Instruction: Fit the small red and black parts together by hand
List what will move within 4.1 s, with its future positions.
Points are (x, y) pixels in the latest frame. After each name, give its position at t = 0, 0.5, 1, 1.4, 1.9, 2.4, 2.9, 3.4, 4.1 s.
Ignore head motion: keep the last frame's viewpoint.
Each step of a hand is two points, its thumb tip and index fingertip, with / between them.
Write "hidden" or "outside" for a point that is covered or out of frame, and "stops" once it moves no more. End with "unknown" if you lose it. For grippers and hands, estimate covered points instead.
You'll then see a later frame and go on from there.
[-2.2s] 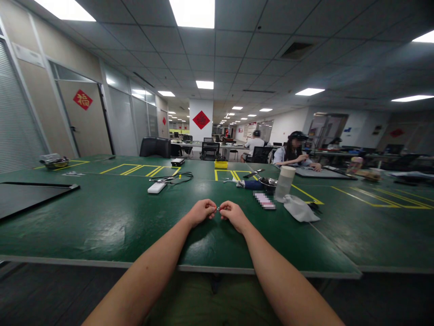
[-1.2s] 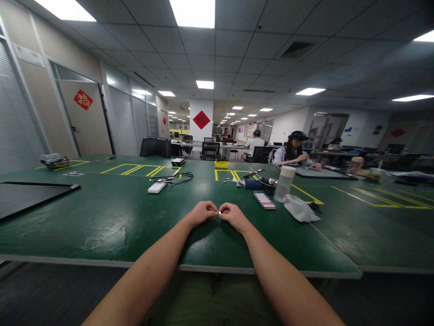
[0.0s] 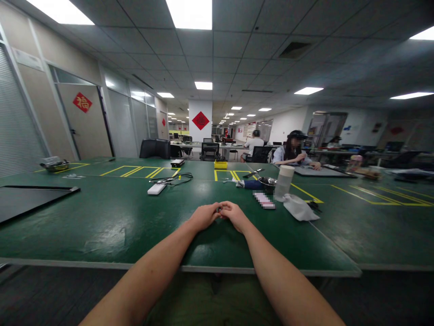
left hand: (221, 216)/(222, 210) (220, 216)/(222, 211) (219, 215)/(225, 206) (219, 215)/(223, 210) (217, 213)/(219, 208) (217, 212)/(219, 211) (212, 210)/(217, 208) (214, 211)/(215, 208) (216, 210)/(217, 210)
right hand: (220, 213)/(218, 207) (219, 214)/(217, 207) (225, 201)/(219, 205) (221, 207)/(218, 207) (221, 211)/(219, 208) stops

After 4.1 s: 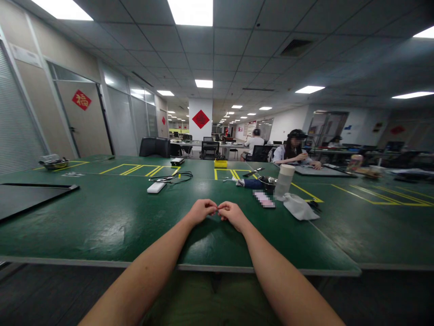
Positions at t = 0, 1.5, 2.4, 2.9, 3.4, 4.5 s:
left hand: (216, 209)/(217, 209) (214, 213)/(218, 208) (193, 210)/(192, 212) (103, 211)/(100, 215) (106, 211)/(103, 216) (195, 210)/(193, 212)
right hand: (219, 212)/(219, 209) (226, 199)/(223, 203) (227, 198)/(223, 205) (225, 199)/(222, 207) stops

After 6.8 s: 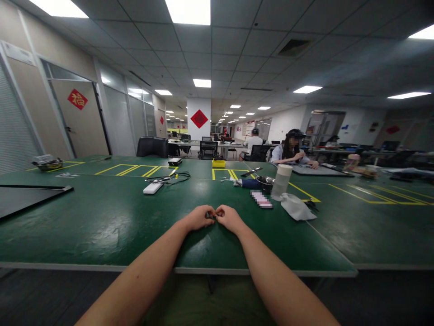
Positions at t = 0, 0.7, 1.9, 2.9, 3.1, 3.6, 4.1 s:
left hand: (212, 223)/(215, 218) (207, 218)/(212, 217) (213, 210)/(213, 208) (214, 213)/(215, 210) stops
right hand: (218, 219)/(216, 215) (219, 219)/(214, 217) (218, 213)/(217, 210) (217, 214)/(216, 211) (217, 215)/(215, 210) (216, 214)/(216, 210) (217, 213)/(218, 205)

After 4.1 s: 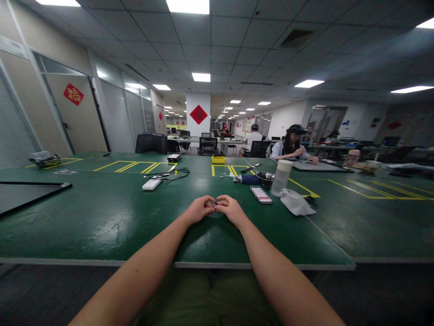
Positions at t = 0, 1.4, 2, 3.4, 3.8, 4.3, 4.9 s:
small red part: (214, 207) hidden (216, 207) hidden hidden (214, 205) (233, 239)
small black and silver part: (216, 206) hidden hidden hidden hidden (217, 205) (223, 200)
left hand: (215, 211)/(216, 204) (215, 208)/(219, 204) (215, 209)/(216, 205) (217, 212)/(217, 205) (214, 208)/(214, 200) (214, 206)/(215, 203) (226, 218)/(226, 218)

